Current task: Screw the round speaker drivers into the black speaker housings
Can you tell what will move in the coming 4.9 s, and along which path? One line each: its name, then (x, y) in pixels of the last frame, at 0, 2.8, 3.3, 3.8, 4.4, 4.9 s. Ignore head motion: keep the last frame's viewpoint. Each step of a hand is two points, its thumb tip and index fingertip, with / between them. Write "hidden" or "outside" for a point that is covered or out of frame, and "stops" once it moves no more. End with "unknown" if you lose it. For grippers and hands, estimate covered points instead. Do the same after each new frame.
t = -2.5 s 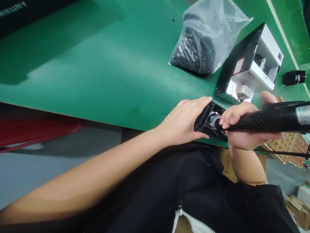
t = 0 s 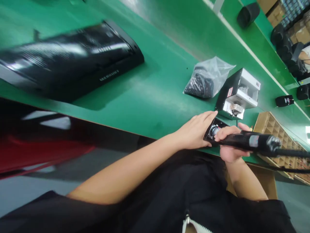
black electric screwdriver: (247, 141) (266, 122) stops
black speaker housing: (218, 132) (235, 48) stops
black speaker housing: (75, 61) (223, 126) stops
round speaker driver: hidden hidden hidden (291, 161) (267, 164) (216, 148)
round speaker driver: hidden hidden hidden (291, 165) (271, 171) (217, 155)
right hand: (247, 157)/(236, 122) (228, 136)/(220, 142) (282, 161)/(285, 162) (294, 159)/(297, 159) (294, 175)/(276, 152) (216, 158)/(221, 146)

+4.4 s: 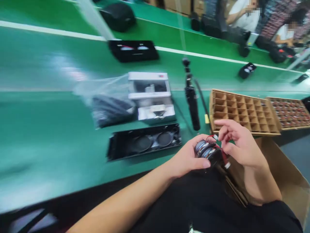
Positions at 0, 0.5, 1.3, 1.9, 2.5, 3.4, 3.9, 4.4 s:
black electric screwdriver: (192, 105) (192, 105) (192, 105) (192, 105) (192, 105) (192, 105) (192, 105) (198, 101)
round speaker driver: (202, 149) (122, 173) (142, 148) (139, 147) (135, 146) (136, 146) (136, 147) hidden
round speaker driver: (210, 154) (144, 175) (162, 139) (174, 134) (163, 141) (162, 143) (158, 142) (161, 139)
left hand: (210, 166)/(213, 143) (113, 177)/(136, 161) (134, 151)/(141, 148) (139, 149)/(146, 155) (128, 149)/(137, 155) (128, 148)/(141, 149) (126, 152)/(139, 147) (155, 142)/(161, 139)
right hand: (216, 148)/(209, 130) (142, 179)/(148, 161) (161, 147)/(163, 147) (176, 126)/(182, 133) (164, 148)/(157, 145) (163, 149)/(157, 146) (166, 148)/(158, 141) (190, 115)/(194, 107)

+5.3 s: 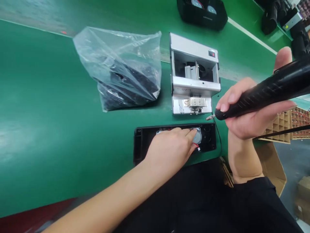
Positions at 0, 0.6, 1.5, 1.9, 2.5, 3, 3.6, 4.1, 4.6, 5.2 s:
black electric screwdriver: (269, 89) (253, 74) (259, 123) (246, 120) (247, 120) (242, 112) (239, 72) (257, 146) (249, 146) (241, 165)
right hand: (195, 83)/(220, 43) (161, 88)/(184, 57) (198, 128)/(204, 100) (249, 136)/(229, 99) (249, 140)/(223, 108) (247, 141)/(232, 102) (203, 79)/(199, 41) (293, 163)/(264, 118) (273, 166)/(248, 133) (226, 172)/(237, 154)

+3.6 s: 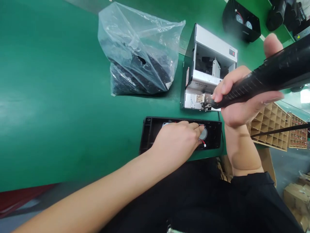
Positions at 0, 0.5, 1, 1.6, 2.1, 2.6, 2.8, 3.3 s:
black electric screwdriver: (266, 76) (272, 150) (258, 150) (253, 166) (255, 179) (264, 102) (247, 95) (252, 94)
round speaker driver: (168, 126) hidden hidden hidden hidden (172, 132) stops
left hand: (195, 137)/(199, 133) (193, 137)/(198, 131) (195, 136)/(194, 132) (194, 139)/(196, 135) (197, 139)/(199, 134) (191, 146)/(195, 145) (193, 150)/(194, 148) (193, 149)/(192, 149)
right hand: (238, 78)/(229, 39) (308, 170)/(285, 124) (281, 171)/(260, 136) (233, 171)/(249, 155) (212, 165)/(219, 150) outside/(254, 59) (290, 114)/(225, 82) (279, 114)/(223, 96)

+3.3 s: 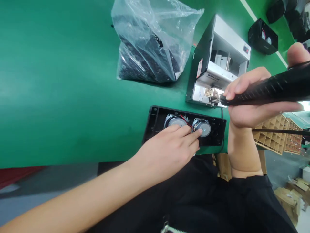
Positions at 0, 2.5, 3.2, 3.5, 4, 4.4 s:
black electric screwdriver: (274, 87) hidden (275, 100) (261, 158) (244, 149) (239, 150)
left hand: (196, 143)/(194, 143) (194, 143)/(195, 144) (188, 142)/(186, 145) (179, 143)/(188, 143) (177, 145)/(190, 143) (180, 147)/(188, 145)

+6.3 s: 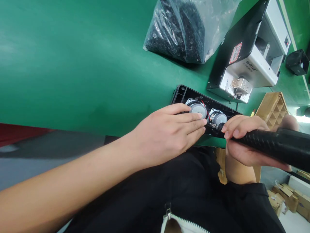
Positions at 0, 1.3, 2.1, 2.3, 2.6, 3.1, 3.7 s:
black electric screwdriver: (276, 144) outside outside outside outside outside outside
left hand: (196, 131)/(204, 133) (195, 115)/(199, 113) (194, 112)/(196, 114) (195, 113)/(195, 116) (196, 111)/(194, 114) (192, 113)/(191, 117) (198, 112)/(193, 117)
right hand: (297, 179)/(238, 136) outside outside unknown

